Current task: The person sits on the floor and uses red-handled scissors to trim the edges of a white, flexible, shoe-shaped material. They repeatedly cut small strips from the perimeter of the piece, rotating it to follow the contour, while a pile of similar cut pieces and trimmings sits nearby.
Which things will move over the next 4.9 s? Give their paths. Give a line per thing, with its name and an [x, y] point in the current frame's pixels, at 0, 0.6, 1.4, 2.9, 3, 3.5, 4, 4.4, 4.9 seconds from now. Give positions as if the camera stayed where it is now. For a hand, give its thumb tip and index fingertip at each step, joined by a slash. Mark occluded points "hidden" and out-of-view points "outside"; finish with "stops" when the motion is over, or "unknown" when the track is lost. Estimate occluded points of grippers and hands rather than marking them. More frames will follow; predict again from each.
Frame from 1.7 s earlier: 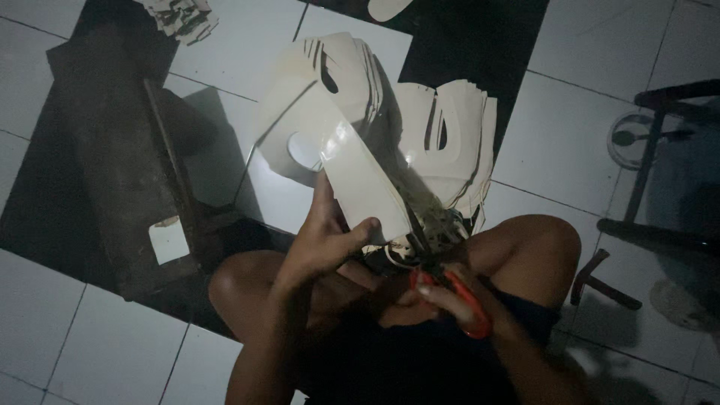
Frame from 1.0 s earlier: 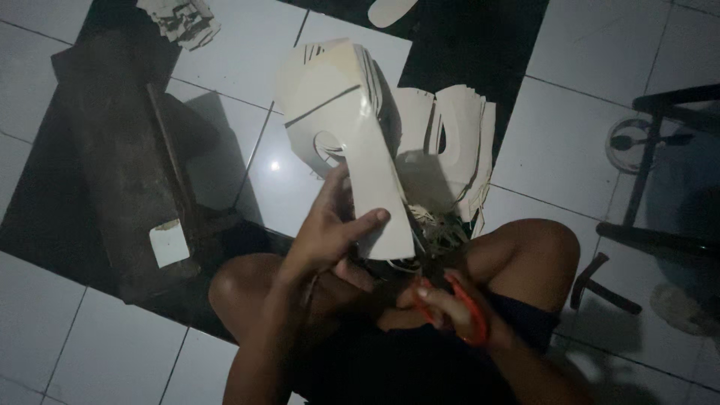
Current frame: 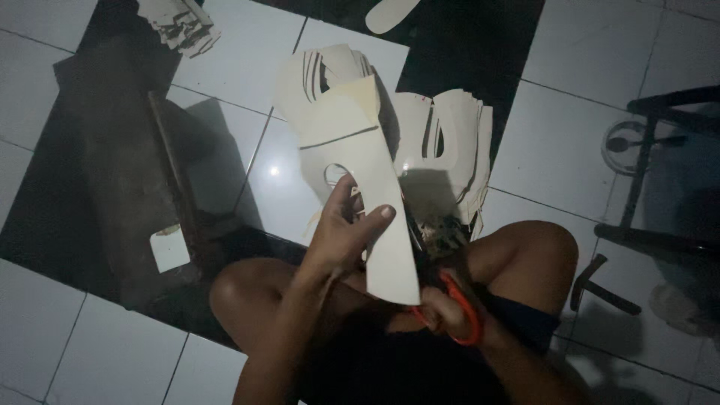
red-handled scissors: [439, 283] [440, 282] [443, 263] [436, 257] [433, 261] [438, 257] [438, 266] [446, 273] [442, 271]
white shoe-shaped piece: [367, 180] [366, 185] [384, 197] [367, 203] [366, 199] [370, 202] [359, 202] [354, 196] [351, 187]
left hand: [389, 208]/[375, 174] [387, 203]/[372, 172] [408, 227]/[391, 188] [393, 210]/[396, 210] [383, 203]/[387, 208] [395, 211]/[400, 214] [380, 206]/[383, 211] [370, 204]/[363, 208] [372, 206]/[365, 208]
right hand: [418, 292]/[425, 315] [418, 287]/[423, 309] [421, 268]/[425, 289] [420, 269]/[422, 287] [418, 271]/[421, 289] [422, 271]/[423, 288] [425, 280]/[432, 304] [428, 285]/[438, 309] [425, 286]/[438, 311]

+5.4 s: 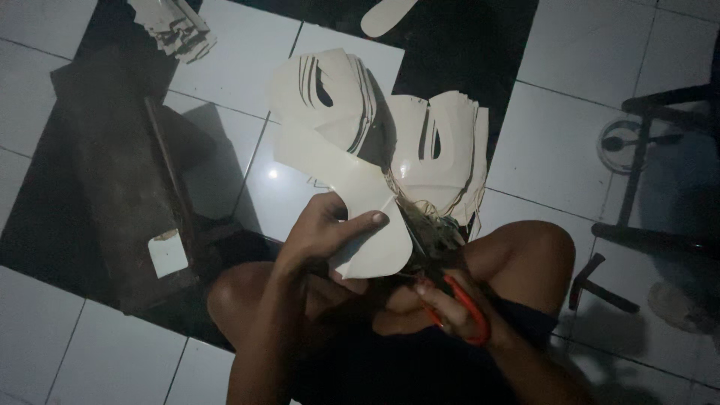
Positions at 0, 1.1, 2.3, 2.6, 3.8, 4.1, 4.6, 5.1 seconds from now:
red-handled scissors: [438, 276] [444, 279] [442, 259] [442, 260] [440, 254] [441, 250] [460, 267] [460, 270]
white shoe-shaped piece: [356, 194] [372, 199] [401, 216] [404, 218] [401, 240] [398, 243] [385, 247] [388, 255]
left hand: [381, 217]/[372, 214] [389, 228]/[379, 205] [414, 233]/[398, 195] [413, 235]/[398, 193] [410, 222]/[405, 199] [407, 220]/[408, 205] [397, 251]/[411, 237] [400, 257]/[414, 243]
right hand: [422, 287]/[428, 307] [419, 283]/[416, 293] [432, 261]/[423, 258] [439, 251]/[427, 258] [427, 258]/[425, 268] [425, 262]/[425, 277] [441, 283]/[439, 280] [445, 289]/[444, 282]

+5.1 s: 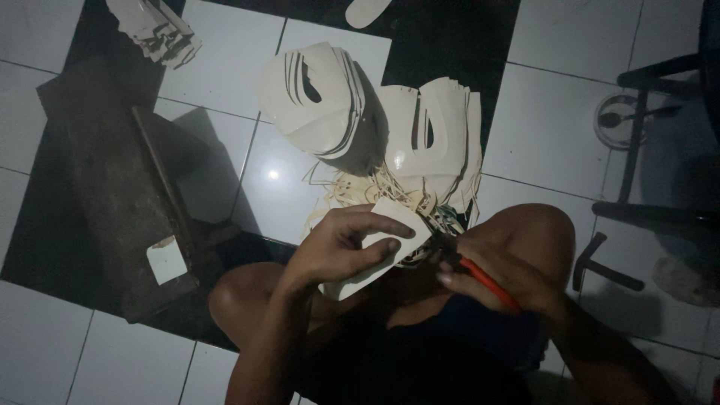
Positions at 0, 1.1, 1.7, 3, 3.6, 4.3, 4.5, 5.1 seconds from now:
red-handled scissors: [457, 258] [450, 261] [464, 251] [466, 262] [497, 265] [452, 252] [448, 258] [452, 264]
white shoe-shaped piece: [379, 247] [388, 265] [402, 209] [309, 91] stops
white shoe-shaped piece: [425, 155] [425, 155] [425, 155] [425, 153] [404, 142] [360, 204] [358, 210] [339, 160]
left hand: [394, 249]/[407, 234] [406, 276]/[422, 258] [404, 252]/[374, 198] [419, 172]/[430, 155] [435, 182]/[412, 158] [390, 201]/[400, 192] [391, 199]/[402, 185] [383, 215]/[349, 160]
right hand: [443, 278]/[442, 271] [442, 274]/[447, 276] [424, 253]/[419, 238] [445, 261]/[451, 267] [468, 263]/[459, 255] [435, 257]/[426, 254] [432, 259]/[425, 259] [432, 273]/[430, 280]

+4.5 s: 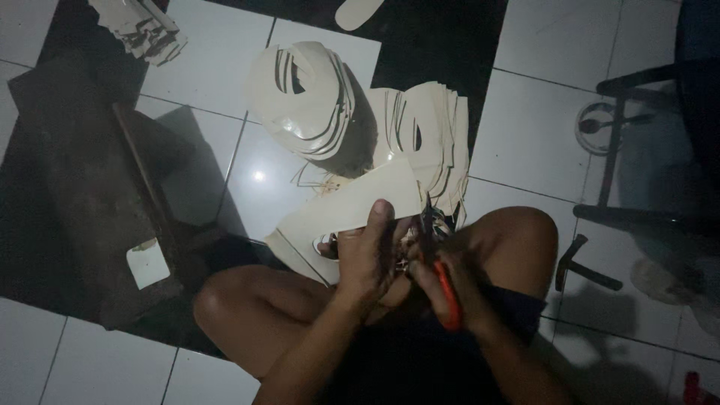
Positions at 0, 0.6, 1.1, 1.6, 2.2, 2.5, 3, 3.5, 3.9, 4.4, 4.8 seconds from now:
red-handled scissors: [435, 261] [439, 267] [435, 269] [436, 277] [432, 269] [434, 262] [441, 284] [433, 252] [433, 250] [432, 263] [423, 265]
white shoe-shaped piece: [347, 214] [328, 163] [340, 161] [347, 165] [358, 171] [360, 177] [354, 193] [354, 200] [357, 202] [355, 202] [333, 198]
left hand: [379, 203]/[390, 189] [372, 218]/[337, 163] [373, 221]/[343, 157] [382, 213]/[344, 160] [389, 221]/[360, 174] [393, 219]/[364, 172] [337, 178]/[353, 174] [380, 205]/[380, 198] [388, 209]/[390, 204] [379, 203]/[379, 194] [357, 190]/[356, 182]
right hand: [420, 262]/[413, 262] [419, 276]/[417, 283] [415, 281]/[422, 287] [417, 280]/[419, 287] [414, 274]/[419, 281] [422, 271]/[421, 272] [412, 286]/[413, 284] [412, 262]/[422, 266] [410, 260]/[410, 261] [410, 270]/[418, 289] [411, 282]/[421, 304]

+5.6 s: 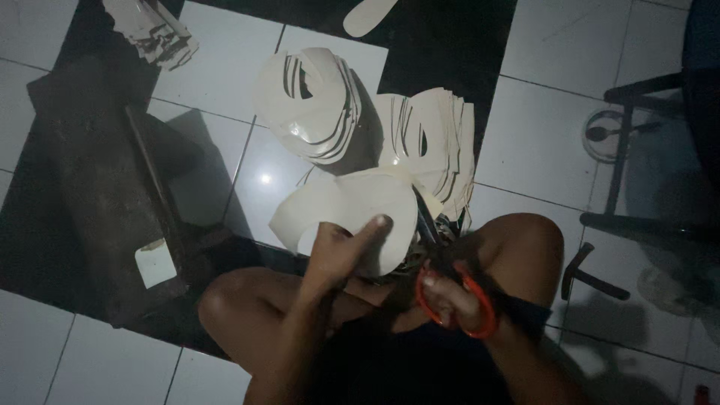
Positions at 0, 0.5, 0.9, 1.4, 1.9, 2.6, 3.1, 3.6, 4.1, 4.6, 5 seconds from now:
red-handled scissors: [442, 264] [440, 272] [438, 276] [437, 279] [435, 278] [438, 275] [426, 278] [431, 264] [430, 256] [434, 263] [434, 256]
white shoe-shaped piece: [351, 209] [345, 205] [342, 200] [348, 202] [360, 209] [371, 217] [361, 195] [381, 209] [389, 213] [397, 233] [407, 256]
left hand: [378, 216]/[374, 206] [369, 210]/[363, 205] [369, 204]/[365, 204] [378, 218]/[369, 217] [387, 228]/[380, 234] [402, 244]/[400, 239] [378, 214]/[337, 172] [404, 231]/[388, 192] [406, 228]/[395, 193] [397, 222]/[386, 192] [408, 230]/[395, 197]
right hand: [431, 278]/[433, 300] [427, 284]/[433, 307] [426, 292]/[438, 314] [422, 295]/[438, 317] [416, 289]/[415, 301] [419, 282]/[419, 286] [410, 286]/[412, 301] [415, 278]/[412, 284] [418, 272]/[416, 278] [415, 271]/[414, 277] [420, 263]/[420, 269]

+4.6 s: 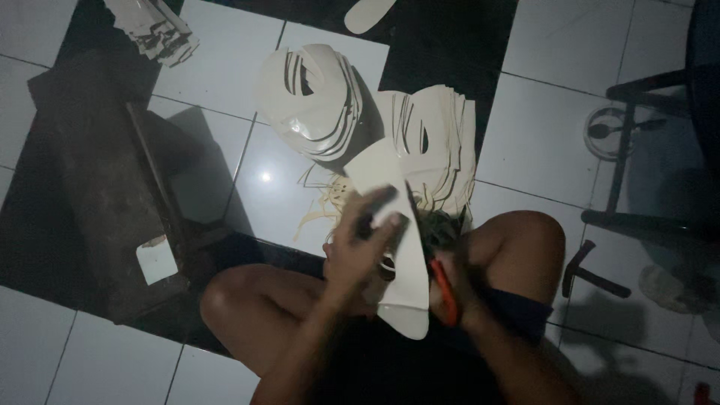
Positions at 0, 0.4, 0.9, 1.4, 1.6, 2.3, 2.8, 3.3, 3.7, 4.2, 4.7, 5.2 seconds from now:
red-handled scissors: [435, 261] [435, 254] [441, 248] [446, 264] [449, 266] [455, 258] [475, 247] [474, 277] [469, 291] [473, 279] [473, 280] [473, 236]
white shoe-shaped piece: [399, 231] [409, 253] [410, 259] [375, 241] [376, 245] [365, 240] [400, 256] [318, 71] [312, 108] stops
white shoe-shaped piece: [426, 158] [426, 158] [426, 158] [426, 158] [426, 158] [426, 158] [426, 158] [426, 158] [426, 158] [416, 161] [408, 137] [380, 206]
left hand: [399, 220]/[388, 190] [410, 227]/[397, 194] [416, 243]/[409, 210] [391, 249]/[400, 233] [395, 257]/[405, 240] [378, 228]/[380, 195] [399, 256]/[399, 217] [314, 119]/[313, 66] [407, 159]/[414, 143] [414, 174]/[416, 173] [420, 176]/[399, 163] [418, 233]/[408, 209]
right hand: [416, 269]/[416, 275] [421, 260]/[421, 266] [423, 258]/[424, 264] [425, 278]/[425, 278] [428, 280]/[427, 277] [427, 281]/[424, 265] [441, 257]/[438, 248] [444, 277]/[444, 278] [444, 296]/[440, 288] [449, 278]/[447, 285] [455, 286]/[459, 274] [443, 245]/[438, 247]

